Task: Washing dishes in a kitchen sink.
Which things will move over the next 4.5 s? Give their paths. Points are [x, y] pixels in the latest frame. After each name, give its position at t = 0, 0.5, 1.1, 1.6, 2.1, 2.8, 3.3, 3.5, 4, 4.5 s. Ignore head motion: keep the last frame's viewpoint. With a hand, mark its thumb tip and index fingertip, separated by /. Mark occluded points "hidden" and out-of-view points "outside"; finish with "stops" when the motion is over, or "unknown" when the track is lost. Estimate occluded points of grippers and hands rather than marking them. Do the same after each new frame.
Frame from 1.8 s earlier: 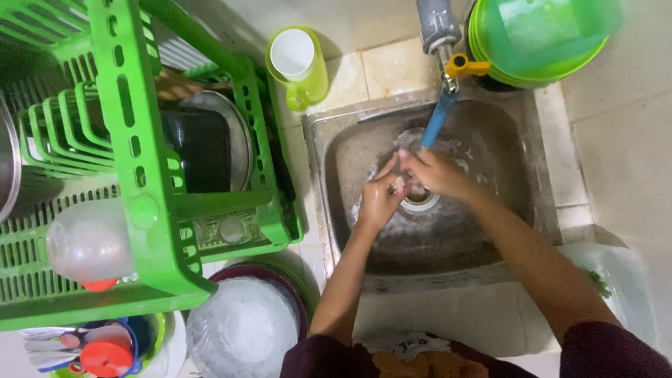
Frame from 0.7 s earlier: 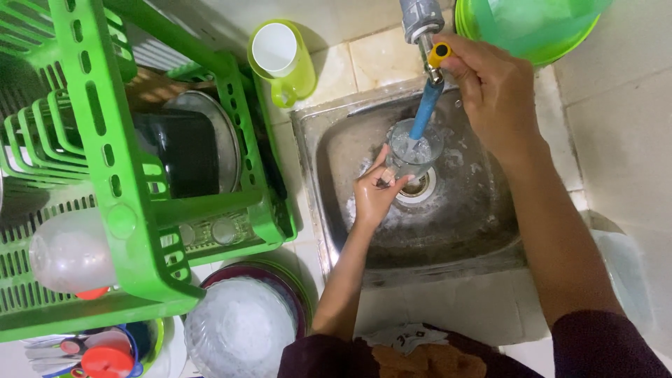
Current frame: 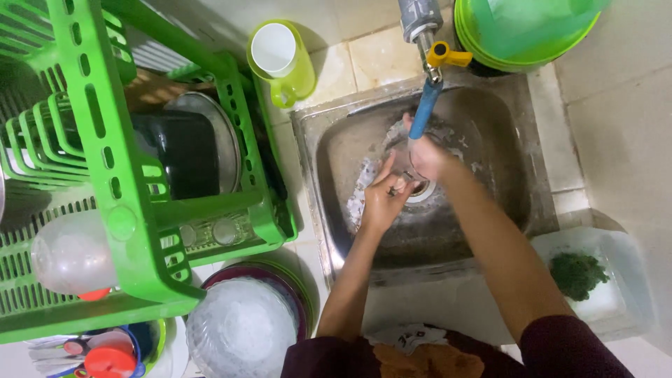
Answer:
clear glass mug: [416, 163] [401, 168] [408, 166] [402, 162] [409, 163] [405, 154] [409, 164] [408, 161] [409, 160] [402, 171]
left hand: [413, 185]/[397, 194] [404, 184]/[396, 177] [408, 181]/[396, 182] [399, 177]/[396, 174] [382, 172]/[387, 174] [379, 142]/[400, 142] [384, 168]/[383, 152] [393, 192]/[386, 169] [399, 193]/[383, 195] [405, 191]/[389, 193]
right hand: [398, 127]/[386, 168] [382, 138]/[380, 161] [392, 125]/[378, 160] [394, 133]/[393, 160] [404, 179]/[422, 124] [410, 125]/[414, 126] [398, 184]/[414, 140] [406, 192]/[416, 137] [413, 184]/[446, 133] [388, 149]/[388, 155]

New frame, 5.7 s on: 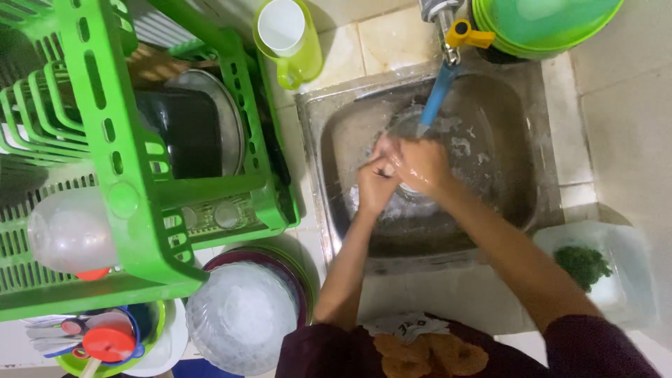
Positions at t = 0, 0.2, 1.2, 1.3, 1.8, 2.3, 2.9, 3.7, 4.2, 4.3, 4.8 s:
clear glass mug: [407, 145] [410, 153] [406, 141] [403, 137] [390, 141] [390, 136] [418, 148] [401, 136] [392, 152] [402, 156] [403, 158]
left hand: [410, 172]/[394, 174] [414, 174]/[396, 177] [374, 164]/[378, 158] [372, 160]/[374, 158] [375, 145]/[385, 154] [394, 163]/[380, 185] [376, 158]/[403, 176] [399, 123]/[394, 120] [362, 139]/[389, 149] [363, 141]/[398, 157] [368, 145]/[407, 157]
right hand: [389, 140]/[399, 146] [397, 118]/[391, 122] [386, 162]/[418, 123] [386, 163]/[418, 121] [428, 172]/[415, 141] [431, 131]/[400, 137] [437, 139]/[428, 126] [432, 151]/[442, 114] [397, 192]/[421, 130] [404, 197]/[416, 142] [415, 179]/[414, 164]

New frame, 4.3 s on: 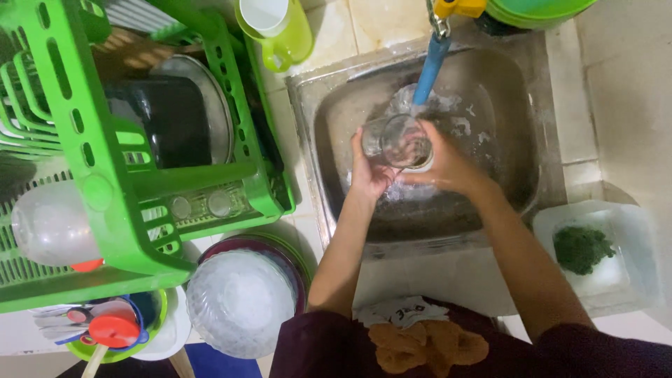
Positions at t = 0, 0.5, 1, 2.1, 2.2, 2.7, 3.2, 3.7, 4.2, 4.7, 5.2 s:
clear glass mug: [397, 142] [398, 144] [406, 115] [401, 126] [402, 128] [406, 135] [405, 144] [402, 140] [402, 137] [398, 142] [405, 133]
left hand: [356, 127]/[394, 143] [362, 131]/[403, 143] [367, 156]/[404, 168] [421, 142]/[401, 152] [411, 143]/[400, 154] [398, 162]/[387, 168] [407, 163]/[390, 169] [405, 159]/[392, 162] [409, 159]/[396, 163] [405, 164]/[386, 175] [396, 163]/[385, 170]
right hand: [398, 184]/[410, 127] [409, 165]/[409, 149] [419, 124]/[417, 127] [401, 168]/[406, 151] [407, 171]/[409, 153] [433, 163]/[428, 147] [386, 132]/[397, 132] [374, 118]/[383, 139] [379, 110]/[377, 134] [391, 122]/[391, 137] [442, 132]/[436, 128]

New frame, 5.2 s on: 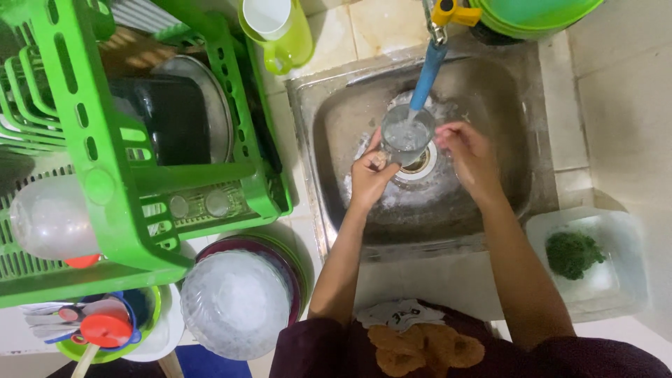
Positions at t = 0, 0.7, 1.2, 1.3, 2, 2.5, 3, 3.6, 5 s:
clear glass mug: [405, 134] [408, 124] [397, 128] [392, 148] [410, 141] [403, 147] [404, 148] [398, 140] [393, 127]
left hand: [396, 164]/[385, 171] [381, 127]/[391, 127] [366, 125]/[381, 132] [367, 128]/[374, 135] [401, 164]/[387, 154] [401, 170]/[385, 174] [404, 169]/[394, 165] [398, 163]/[383, 169] [396, 158]/[373, 168]
right hand: [443, 134]/[436, 129] [394, 144]/[425, 90] [383, 133]/[409, 96] [396, 109]/[398, 108] [431, 135]/[422, 117] [405, 148]/[415, 125] [384, 126]/[385, 151] [393, 105]/[383, 126] [468, 114]/[451, 123]

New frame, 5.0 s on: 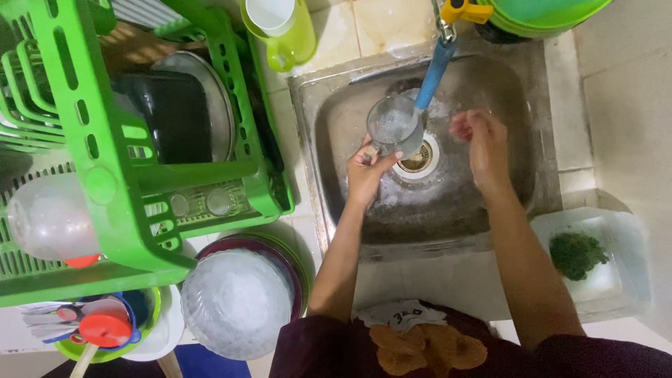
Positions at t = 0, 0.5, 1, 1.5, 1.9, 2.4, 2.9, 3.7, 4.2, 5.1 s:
clear glass mug: [395, 125] [410, 130] [406, 144] [422, 134] [402, 164] [417, 134] [411, 163] [393, 168] [420, 139] [409, 145]
left hand: [397, 155]/[374, 166] [394, 142]/[394, 139] [386, 134]/[389, 127] [391, 108]/[400, 129] [368, 146]/[382, 157] [392, 158]/[389, 144] [381, 151]/[390, 158] [353, 172]/[379, 185] [401, 169]/[383, 175] [399, 163]/[389, 168]
right hand: [471, 112]/[453, 121] [403, 161]/[417, 90] [398, 140]/[415, 94] [407, 143]/[442, 95] [406, 118]/[393, 131] [407, 166]/[424, 109] [405, 125]/[399, 120] [396, 128]/[387, 122] [406, 173]/[430, 114] [390, 121]/[396, 127]

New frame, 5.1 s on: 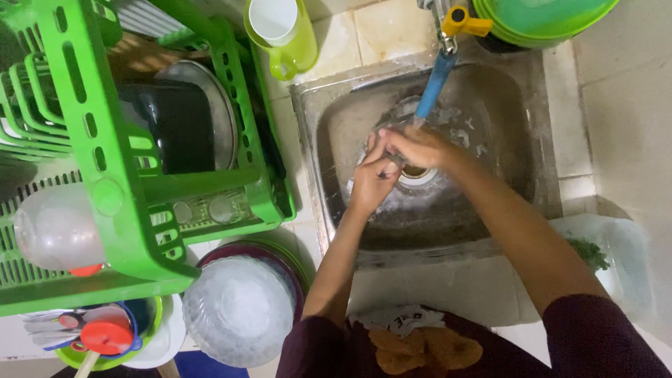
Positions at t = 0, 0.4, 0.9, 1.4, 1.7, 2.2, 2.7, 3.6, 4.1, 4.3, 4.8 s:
clear glass mug: [407, 150] [408, 146] [410, 136] [413, 131] [414, 143] [389, 171] [420, 188] [193, 255] [176, 235] [172, 228] [194, 207]
left hand: [398, 168]/[388, 173] [398, 168]/[391, 168] [405, 164]/[383, 175] [382, 127]/[394, 144] [381, 124]/[403, 135] [361, 167]/[376, 169] [394, 190]/[406, 191] [201, 283]/[191, 261] [206, 223]/[198, 209] [200, 211]/[194, 200] [219, 190]/[207, 183]
right hand: [389, 126]/[394, 132] [387, 123]/[375, 152] [488, 119]/[469, 130] [402, 147]/[423, 108] [407, 150]/[439, 106] [410, 141]/[401, 128] [412, 224]/[444, 185] [202, 278]/[191, 232] [185, 249]/[170, 209] [184, 239]/[170, 201] [230, 198]/[219, 167]

